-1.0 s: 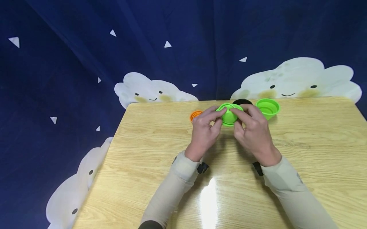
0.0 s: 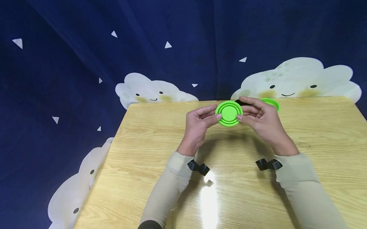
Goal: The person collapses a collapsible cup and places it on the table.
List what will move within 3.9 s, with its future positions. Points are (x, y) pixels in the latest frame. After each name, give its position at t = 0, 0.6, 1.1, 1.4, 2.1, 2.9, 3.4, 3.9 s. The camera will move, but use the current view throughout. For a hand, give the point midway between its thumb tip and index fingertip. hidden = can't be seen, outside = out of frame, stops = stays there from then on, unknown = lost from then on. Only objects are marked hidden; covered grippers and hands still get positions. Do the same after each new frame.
small green collapsible cup: (229, 113) (228, 113) (227, 112) (227, 111) (221, 110) (218, 110) (218, 112) (216, 113)
left hand: (220, 111) (219, 111) (219, 111) (219, 111) (217, 112) (215, 113) (215, 115) (214, 116)
right hand: (240, 109) (238, 111) (239, 111) (238, 110) (230, 112) (225, 112) (224, 114) (224, 118)

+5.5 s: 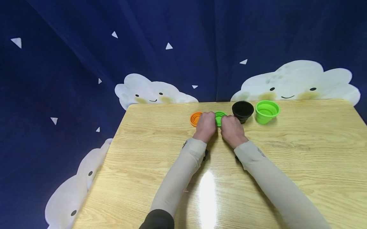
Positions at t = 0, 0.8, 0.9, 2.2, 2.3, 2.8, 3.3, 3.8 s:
left hand: (214, 121) (231, 114) (232, 113) (238, 111) (238, 111) (237, 111) (235, 112) (233, 114)

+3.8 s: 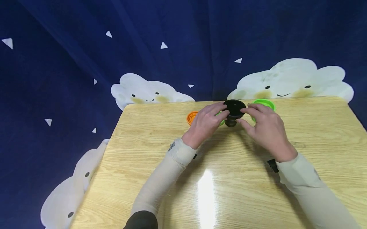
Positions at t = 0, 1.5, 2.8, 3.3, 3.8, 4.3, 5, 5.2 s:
black collapsible cup: (234, 111) (233, 124) (229, 110) (232, 109) (233, 107) (234, 110) (233, 107) (233, 107)
right hand: (241, 116) (240, 115) (240, 110) (240, 111) (244, 107) (242, 106) stops

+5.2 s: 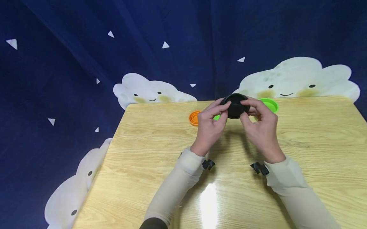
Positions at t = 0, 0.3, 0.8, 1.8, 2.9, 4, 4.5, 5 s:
black collapsible cup: (236, 106) (233, 108) (237, 107) (234, 114) (235, 114) (245, 107) (245, 105) (245, 109)
right hand: (243, 107) (243, 109) (244, 108) (241, 112) (247, 107) (251, 108) (251, 106) (247, 110)

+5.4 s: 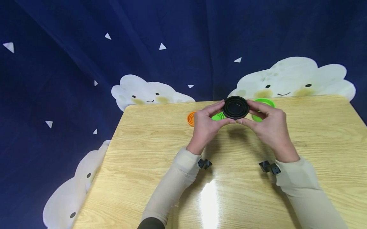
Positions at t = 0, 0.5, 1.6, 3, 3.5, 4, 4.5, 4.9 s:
black collapsible cup: (236, 107) (238, 108) (238, 117) (243, 121) stops
left hand: (231, 111) (234, 114) (235, 122) (251, 112) (259, 108) (258, 108) (253, 106) (245, 110)
right hand: (244, 111) (245, 114) (243, 123) (266, 119) (269, 113) (268, 112) (263, 111) (257, 113)

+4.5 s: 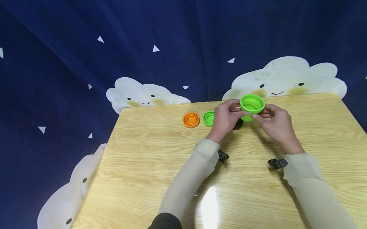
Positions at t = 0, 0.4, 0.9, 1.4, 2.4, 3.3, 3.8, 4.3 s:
large green collapsible cup: (251, 107) (246, 109) (239, 117) (237, 119) (235, 130) (238, 124) (243, 121) (236, 117)
left hand: (247, 106) (239, 110) (230, 116) (230, 121) (228, 122) (230, 117) (239, 136) unknown
right hand: (257, 110) (251, 112) (245, 117) (243, 117) (247, 124) (243, 113) (247, 110) (248, 107)

